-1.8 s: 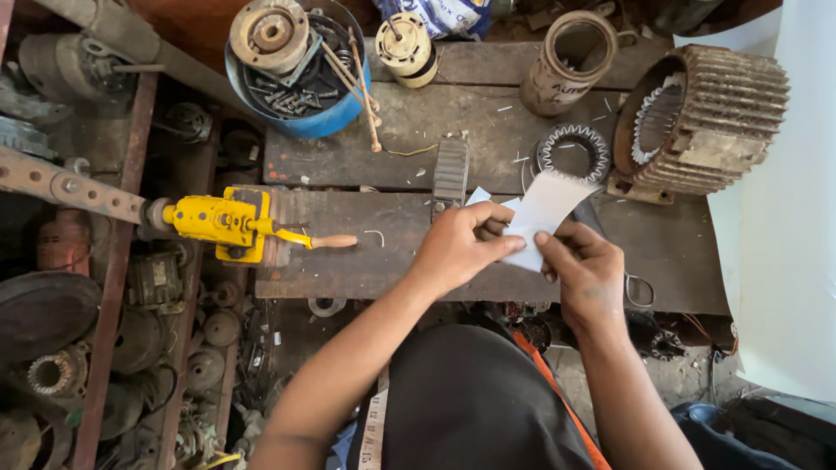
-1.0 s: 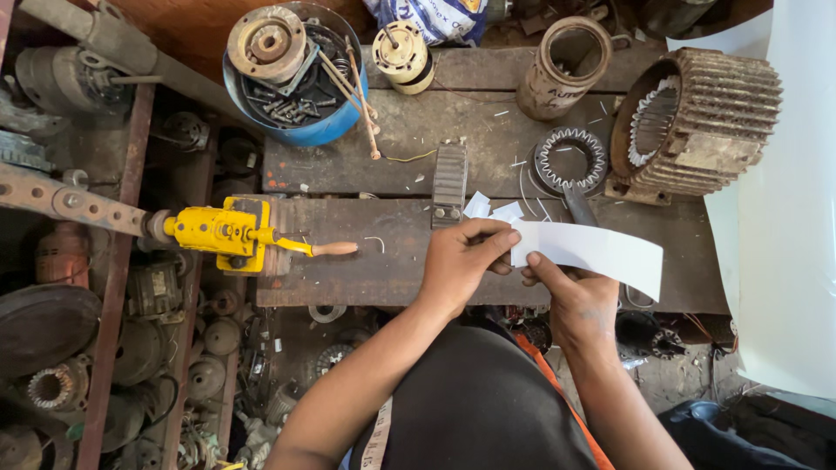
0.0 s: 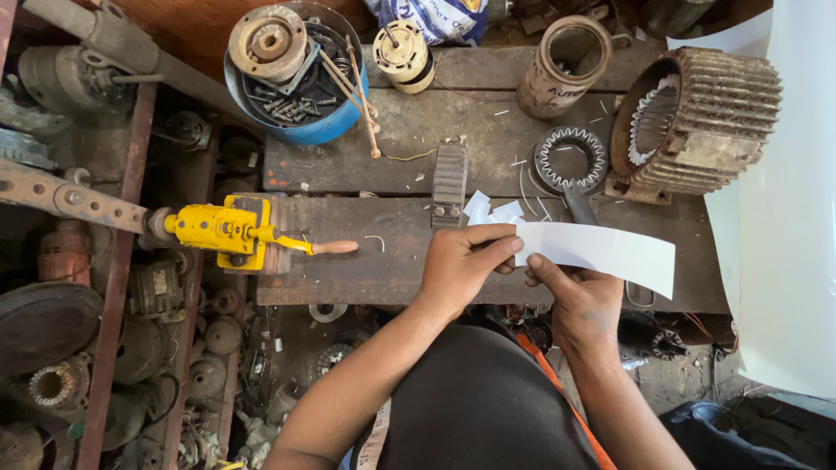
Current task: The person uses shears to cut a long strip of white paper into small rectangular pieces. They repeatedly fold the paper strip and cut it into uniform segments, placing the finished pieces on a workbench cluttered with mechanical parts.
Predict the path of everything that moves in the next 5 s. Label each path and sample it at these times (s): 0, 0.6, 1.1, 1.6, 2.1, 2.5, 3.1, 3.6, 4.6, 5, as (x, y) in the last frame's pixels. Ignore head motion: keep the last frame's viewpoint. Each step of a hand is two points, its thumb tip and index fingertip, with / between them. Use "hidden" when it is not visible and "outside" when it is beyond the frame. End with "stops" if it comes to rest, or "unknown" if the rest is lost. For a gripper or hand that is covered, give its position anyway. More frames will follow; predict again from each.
large metal shears: (583, 213) (583, 213) (583, 213) (601, 261) (569, 288) (557, 259) (553, 265) (553, 269) (557, 268) (568, 268)
white paper strip: (596, 249) (592, 248) (589, 245) (569, 203) (579, 165) (593, 183) (593, 189) (596, 195) (589, 200) (569, 244)
small white paper template piece: (529, 243) (528, 242) (528, 242) (506, 214) (515, 181) (526, 194) (526, 201) (528, 207) (535, 212) (531, 222)
left hand: (516, 242)/(519, 233) (515, 241)/(516, 232) (519, 244)/(517, 237) (499, 217)/(498, 211) (510, 183)/(507, 179) (520, 198)/(518, 190) (520, 203)/(517, 195) (522, 209)/(521, 201) (529, 211)/(528, 204) (525, 224)/(524, 214)
right hand: (531, 260)/(541, 244) (534, 256)/(541, 244) (538, 261)/(539, 250) (604, 305)/(623, 268) (567, 349)/(537, 297) (547, 316)/(517, 270) (528, 319)/(521, 274) (531, 324)/(521, 282) (528, 321)/(522, 282) (539, 318)/(538, 283)

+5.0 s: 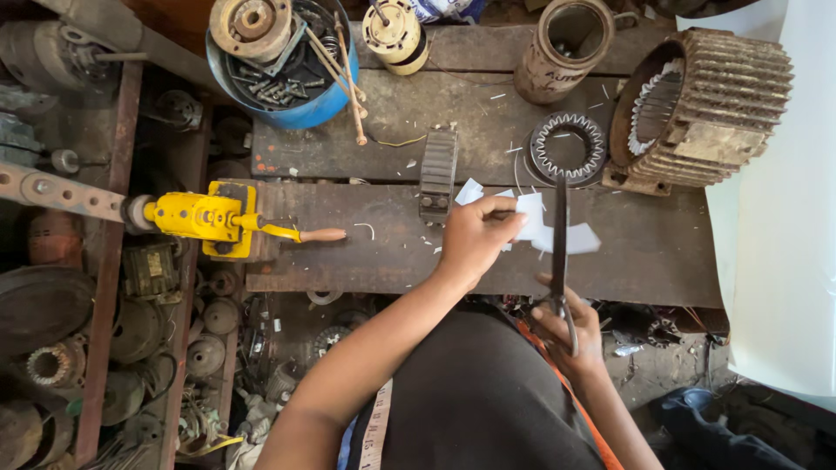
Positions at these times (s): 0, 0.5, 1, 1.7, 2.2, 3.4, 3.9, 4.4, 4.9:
large metal shears: (559, 272) (638, 250) (624, 220) (624, 220) (624, 220) (618, 278) (530, 272) (532, 268) (536, 265)
white paper strip: (568, 239) (551, 245) (579, 240) (583, 233) (581, 232) (542, 170) (557, 179) (566, 187) (570, 193)
small white paper template piece: (529, 215) (532, 224) (536, 233) (525, 230) (523, 231) (491, 182) (507, 189) (518, 197) (522, 202)
left hand: (523, 218)/(523, 207) (520, 250)/(516, 247) (536, 232)/(526, 208) (512, 229)/(513, 217) (510, 234)/(514, 218) (482, 186)/(480, 173) (499, 191)/(497, 180) (509, 200)/(506, 190) (514, 201)/(512, 190)
right hand: (537, 313)/(537, 277) (626, 293)/(655, 260) (568, 274)/(579, 267) (531, 247)/(538, 231) (531, 246)/(537, 230) (608, 318)/(624, 293) (529, 314)/(509, 268) (522, 313)/(514, 268) (522, 311)/(516, 272)

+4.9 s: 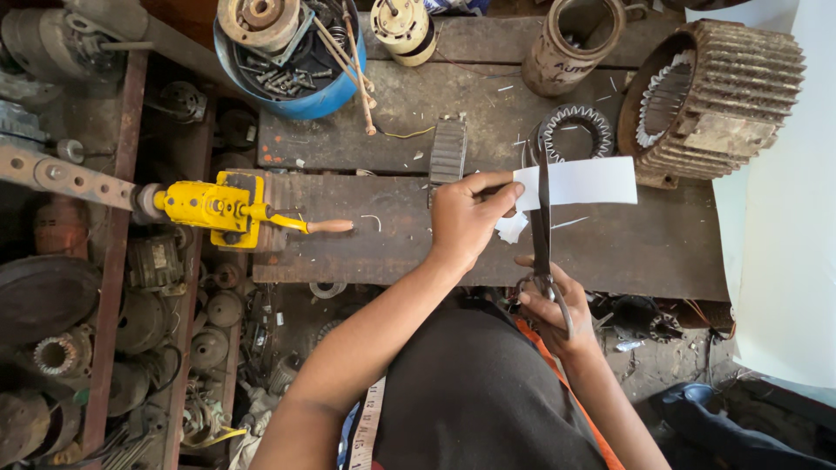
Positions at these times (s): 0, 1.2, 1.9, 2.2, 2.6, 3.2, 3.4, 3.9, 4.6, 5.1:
large metal shears: (543, 247) (559, 253) (614, 265) (628, 257) (639, 247) (624, 260) stops
white paper strip: (575, 181) (593, 195) (534, 204) (532, 202) (548, 200) (545, 226) (549, 228) (570, 232) stops
small white paper template piece: (526, 189) (544, 196) hidden hidden hidden (506, 229) (514, 233) (532, 230) stops
left hand: (519, 188)/(517, 178) (535, 194)/(532, 183) (477, 222)/(482, 193) (511, 209)/(508, 208) (528, 210)/(525, 206) (506, 222)/(500, 216) (515, 226)/(508, 221) (518, 230)/(521, 223) stops
right hand: (526, 300)/(520, 261) (533, 305)/(528, 270) (582, 303)/(609, 283) (611, 301)/(643, 267) (603, 288)/(635, 258) (576, 230)/(574, 232) (574, 235)/(571, 229) (540, 245)/(545, 231) stops

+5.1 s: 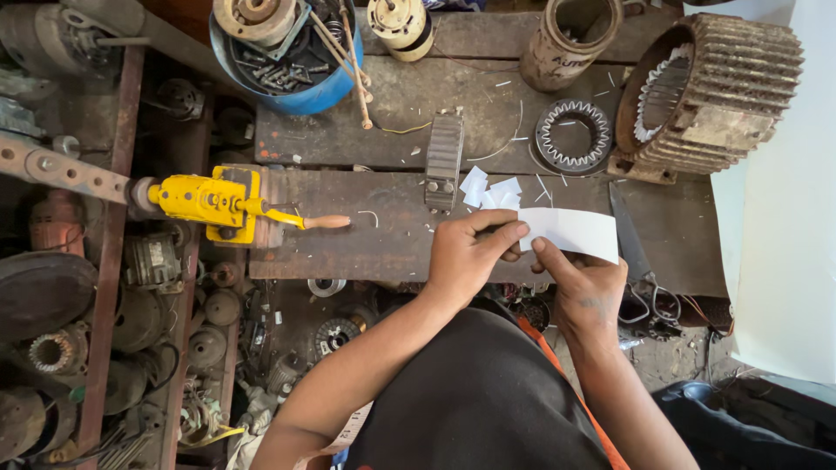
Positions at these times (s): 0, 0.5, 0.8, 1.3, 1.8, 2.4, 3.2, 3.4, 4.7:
large metal shears: (632, 255) (638, 256) (632, 256) (578, 278) (556, 252) (552, 253) (552, 255) stops
white paper strip: (568, 231) (549, 206) (544, 192) (568, 174) (565, 188) (569, 189) (571, 196) stops
small white paper template piece: (532, 228) (515, 211) (509, 199) (533, 181) (530, 194) (534, 197) (536, 200) (537, 202) (542, 206)
left hand: (520, 228)/(521, 221) (504, 211)/(504, 205) (501, 200)/(500, 193) (525, 181)/(525, 173) (522, 194)/(520, 187) (526, 197)/(524, 190) (529, 201)/(528, 193) (530, 202)/(529, 195) (535, 205)/(535, 201)
right hand: (537, 244)/(546, 228) (627, 287)/(650, 266) (632, 304)/(660, 265) (567, 324)/(552, 284) (538, 303)/(529, 258) (541, 305)/(526, 261) (535, 307)/(531, 265) stops

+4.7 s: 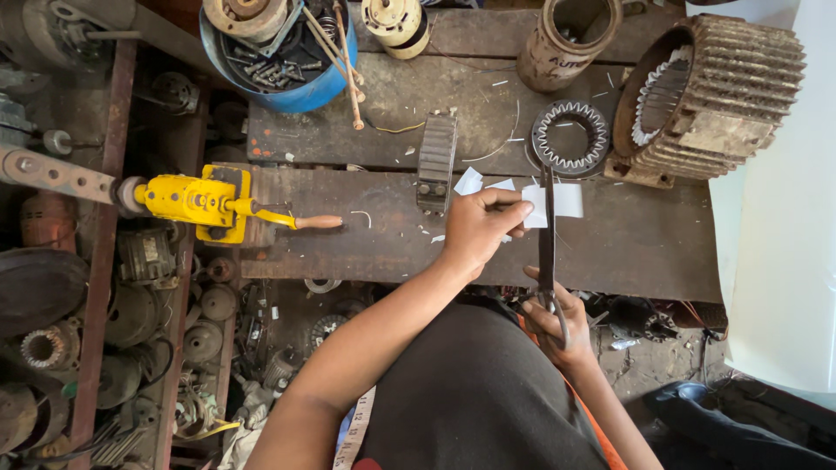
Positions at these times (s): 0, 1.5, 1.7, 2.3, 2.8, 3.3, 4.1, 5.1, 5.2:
large metal shears: (547, 260) (620, 249) (620, 249) (620, 249) (620, 249) (620, 249) (618, 258) (551, 248) (547, 249)
white paper strip: (564, 200) (533, 227) (553, 225) (551, 228) (548, 230) (547, 229) (537, 193) (548, 189) (549, 190)
small white paper template piece: (534, 206) (503, 226) (513, 227) (528, 229) (525, 232) (525, 230) (515, 197) (530, 191) (531, 193)
left hand: (528, 206)/(528, 202) (503, 225)/(500, 208) (512, 223)/(511, 207) (518, 227)/(521, 216) (514, 229)/(517, 223) (514, 226)/(517, 222) (502, 194)/(504, 190) (520, 188)/(519, 182) (520, 190)/(520, 184)
right hand: (528, 307)/(526, 270) (537, 233)/(545, 226) (550, 230)/(559, 222) (542, 238)/(548, 227) (533, 244)/(543, 228) (531, 240)/(539, 229) (614, 287)/(646, 262) (531, 298)/(528, 256) (527, 298)/(526, 255)

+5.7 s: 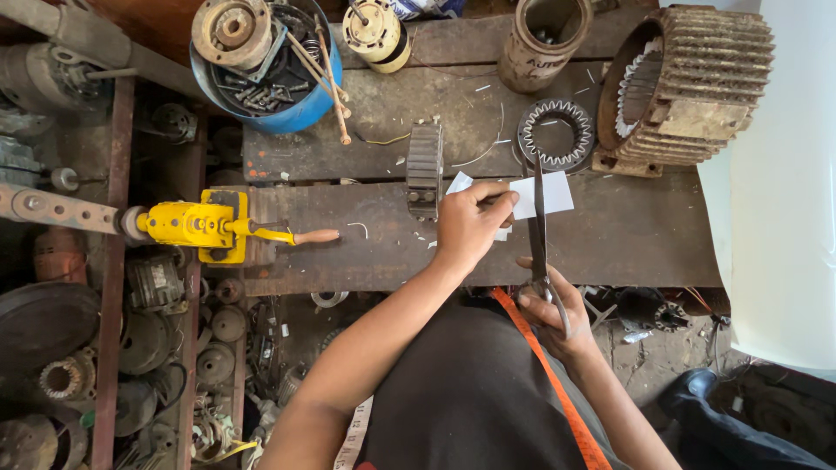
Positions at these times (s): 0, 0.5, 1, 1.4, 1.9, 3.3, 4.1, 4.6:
large metal shears: (538, 252) (540, 254) (585, 259) (614, 250) (608, 244) stops
white paper strip: (542, 195) (544, 196) (529, 196) (529, 196) (527, 187) (514, 226) stops
small white paper template piece: (522, 198) (525, 200) (506, 230) (493, 251) (487, 245) (505, 223) (513, 227) (512, 227)
left hand: (514, 195)/(513, 188) (517, 196)/(516, 191) (482, 213)/(484, 183) (487, 242)/(490, 236) (482, 243)/(479, 235) (502, 227)/(503, 205) (502, 223)/(507, 202) (504, 226)/(505, 218)
right hand: (524, 302)/(519, 263) (523, 302)/(521, 264) (560, 301)/(583, 274) (603, 284)/(630, 260) (538, 190)/(551, 187) (527, 232)/(529, 226) (523, 238)/(531, 223) (534, 237)/(538, 223)

